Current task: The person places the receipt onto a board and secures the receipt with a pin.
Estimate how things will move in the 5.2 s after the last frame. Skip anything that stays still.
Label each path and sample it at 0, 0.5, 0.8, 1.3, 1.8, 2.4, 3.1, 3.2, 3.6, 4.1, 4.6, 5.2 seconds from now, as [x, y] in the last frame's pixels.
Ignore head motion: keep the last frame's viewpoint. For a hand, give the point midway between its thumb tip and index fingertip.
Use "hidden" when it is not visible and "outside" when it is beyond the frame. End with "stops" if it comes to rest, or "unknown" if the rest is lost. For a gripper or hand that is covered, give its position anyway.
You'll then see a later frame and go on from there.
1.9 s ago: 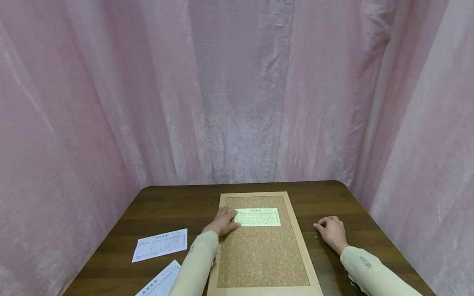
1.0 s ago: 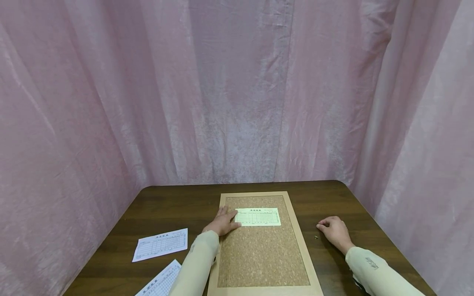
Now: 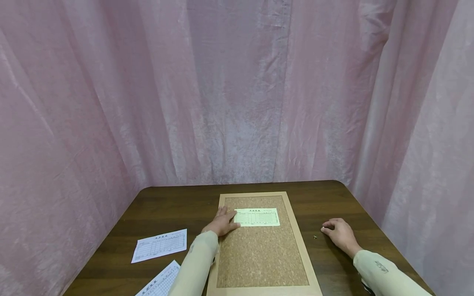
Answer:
small metal push pin: [324, 227] [323, 226] [323, 225] [321, 218] [320, 216] [317, 214] [318, 213] [318, 213] [316, 213] [314, 211] [308, 209] [297, 205]
right hand: [320, 228] [320, 228] [319, 227] [318, 219] [316, 217] [314, 214] [315, 213] [315, 213] [313, 213] [312, 211] [306, 209] [295, 206]

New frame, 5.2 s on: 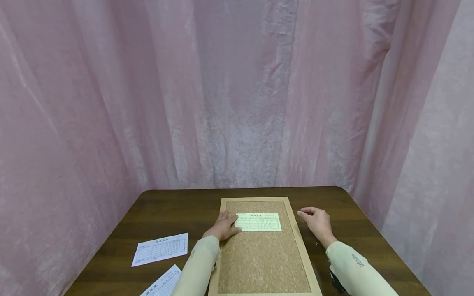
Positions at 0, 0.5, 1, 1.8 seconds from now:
small metal push pin: [299, 210] [290, 208] [281, 208] [275, 208]
right hand: [297, 211] [288, 209] [278, 208] [272, 207]

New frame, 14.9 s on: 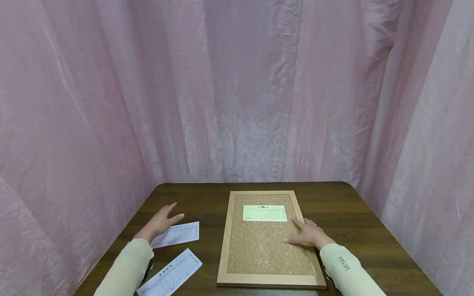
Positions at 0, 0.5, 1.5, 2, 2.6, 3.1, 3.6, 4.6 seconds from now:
left hand: [178, 208] [168, 214] [156, 226] [156, 228] [157, 230] [156, 233] stops

